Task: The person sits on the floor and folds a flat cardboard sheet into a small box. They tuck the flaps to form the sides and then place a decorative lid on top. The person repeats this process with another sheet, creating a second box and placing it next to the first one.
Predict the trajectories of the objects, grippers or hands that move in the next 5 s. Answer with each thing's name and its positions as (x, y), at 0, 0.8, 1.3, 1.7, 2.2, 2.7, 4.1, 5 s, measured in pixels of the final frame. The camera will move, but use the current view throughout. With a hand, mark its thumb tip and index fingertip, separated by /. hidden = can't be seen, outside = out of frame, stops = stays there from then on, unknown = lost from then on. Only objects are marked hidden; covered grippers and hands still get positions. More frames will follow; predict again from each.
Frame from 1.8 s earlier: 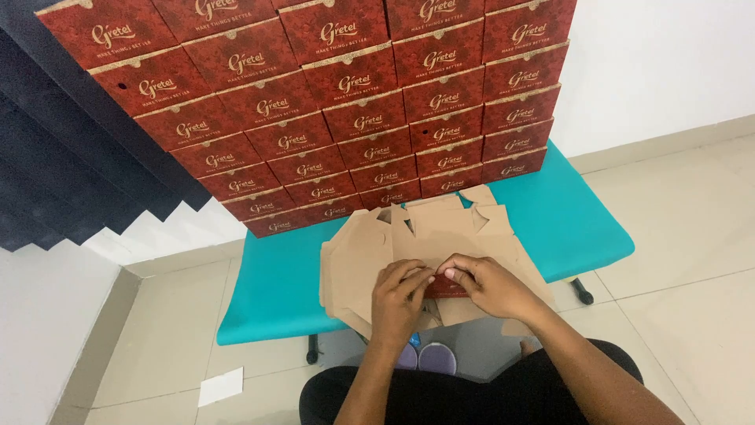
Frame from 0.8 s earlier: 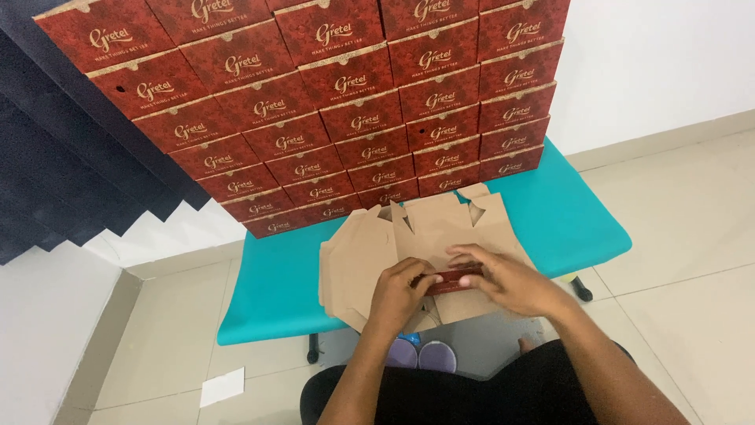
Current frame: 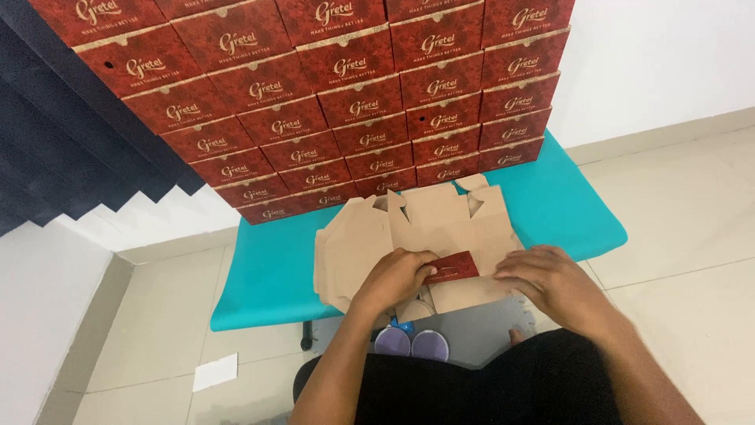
red Gretel cardboard box with patterned lid: (432, 241) (433, 236) (459, 235) (452, 241) (446, 239) (434, 233) (434, 228) (432, 222)
left hand: (431, 266)/(435, 272) (436, 268)/(442, 269) (422, 270)/(427, 267) (438, 293)/(441, 263) (395, 291)/(410, 292) (413, 269)/(412, 264) (424, 262)/(419, 249) (428, 268)/(433, 254)
right hand: (509, 286)/(495, 274) (465, 272)/(451, 263) (468, 301)/(463, 293) (419, 258)/(412, 207) (457, 310)/(442, 293) (445, 259)/(441, 266) (513, 293)/(468, 266) (453, 250)/(449, 243)

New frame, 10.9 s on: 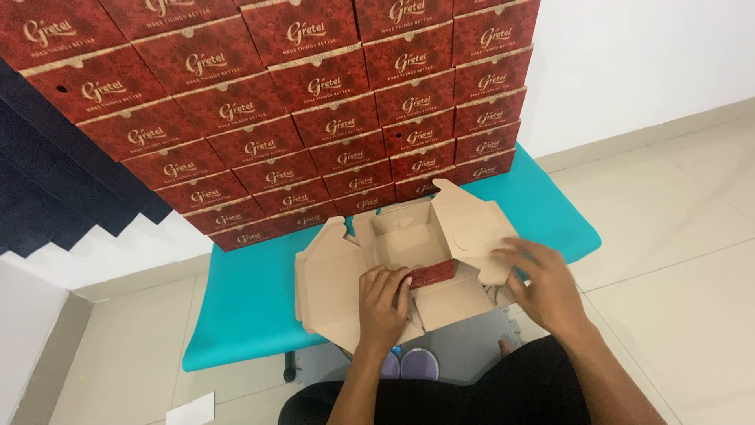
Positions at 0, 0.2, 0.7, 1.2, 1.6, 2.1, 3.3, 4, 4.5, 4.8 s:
red Gretel cardboard box with patterned lid: (418, 240) (420, 249) (427, 256) (413, 262) (414, 263) (414, 258) (403, 243) stops
left hand: (408, 280)/(409, 269) (422, 295)/(421, 282) (356, 229)/(329, 214) (369, 250)/(362, 240) (378, 257)/(368, 248) (384, 270)/(373, 255) (378, 265)/(377, 252) stops
right hand: (505, 266)/(494, 253) (521, 254)/(524, 236) (485, 211)/(497, 173) (455, 240)/(452, 224) (450, 242)/(452, 225) (454, 255)/(453, 233) (443, 258)/(432, 245) stops

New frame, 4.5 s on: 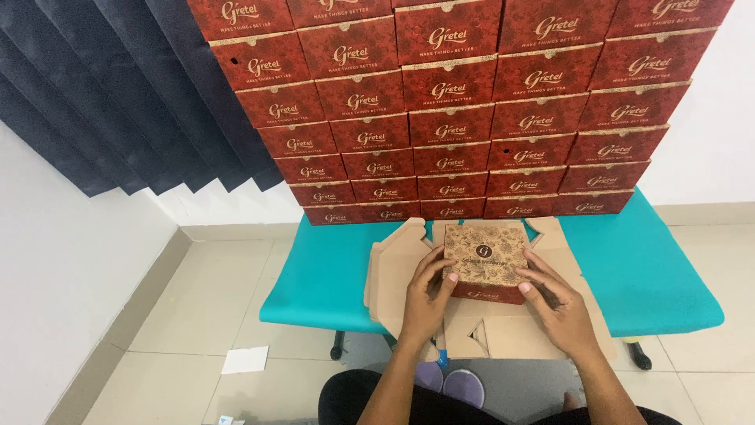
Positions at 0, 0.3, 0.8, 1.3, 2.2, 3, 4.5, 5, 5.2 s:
red Gretel cardboard box with patterned lid: (486, 262) (485, 262) (485, 262) (486, 264) (485, 259) (486, 258) outside hidden hidden
left hand: (454, 274)/(456, 262) (455, 274)/(456, 263) (461, 274)/(447, 249) (461, 272)/(446, 250) (468, 275)/(446, 245) (469, 275)/(446, 245) (510, 316)/(496, 282) stops
right hand: (523, 286)/(513, 271) (523, 286)/(513, 271) (520, 281)/(513, 267) (519, 279)/(518, 253) (520, 275)/(517, 251) (520, 272)/(515, 248) outside unknown

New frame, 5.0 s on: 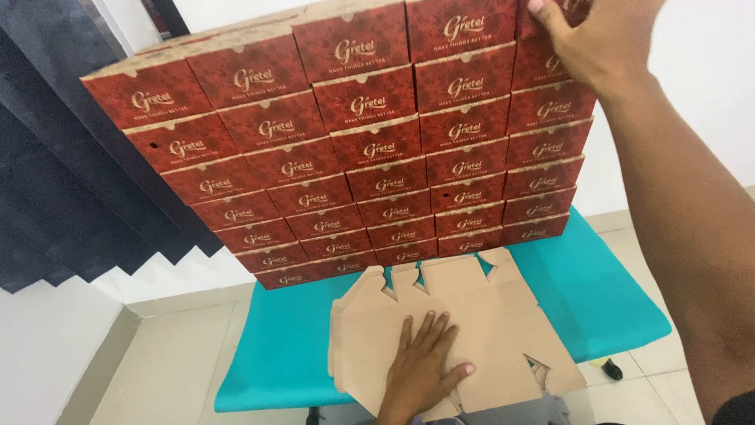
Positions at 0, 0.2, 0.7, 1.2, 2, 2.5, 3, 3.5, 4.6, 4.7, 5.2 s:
red Gretel cardboard box blank: (451, 331) (451, 331) (451, 331) (443, 321) (440, 319) (441, 313) (437, 294) (443, 302) (448, 304) (450, 301) (453, 294)
left hand: (473, 364)/(456, 327) (473, 366)/(457, 329) (471, 378)/(458, 336) (443, 418)/(445, 378) (427, 416)/(427, 385) (420, 361)/(414, 355) (411, 337)/(407, 331) (442, 334)/(442, 331) (443, 338)/(447, 334) (447, 340)/(453, 336) (456, 350)/(460, 342)

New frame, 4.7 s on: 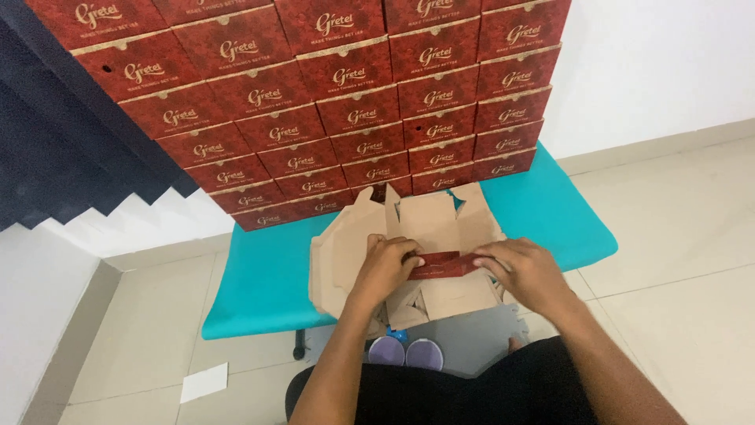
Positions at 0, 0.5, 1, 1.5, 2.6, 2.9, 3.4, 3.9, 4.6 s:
red Gretel cardboard box blank: (425, 238) (426, 232) (442, 241) (468, 246) (430, 239) (425, 235) (427, 235) (419, 232) (426, 233)
left hand: (417, 259)/(423, 256) (426, 267)/(430, 261) (419, 273)/(425, 276) (408, 257)/(425, 242) (386, 287)/(392, 283) (399, 265)/(393, 264) (410, 273)/(418, 256) (403, 266)/(409, 253) (414, 263)/(421, 258)
right hand: (482, 259)/(474, 254) (452, 260)/(440, 258) (449, 290)/(440, 267) (456, 287)/(458, 285) (444, 259)/(439, 263) (433, 256)/(426, 259) (434, 257)/(417, 250) (480, 290)/(459, 268) (437, 249)/(437, 245)

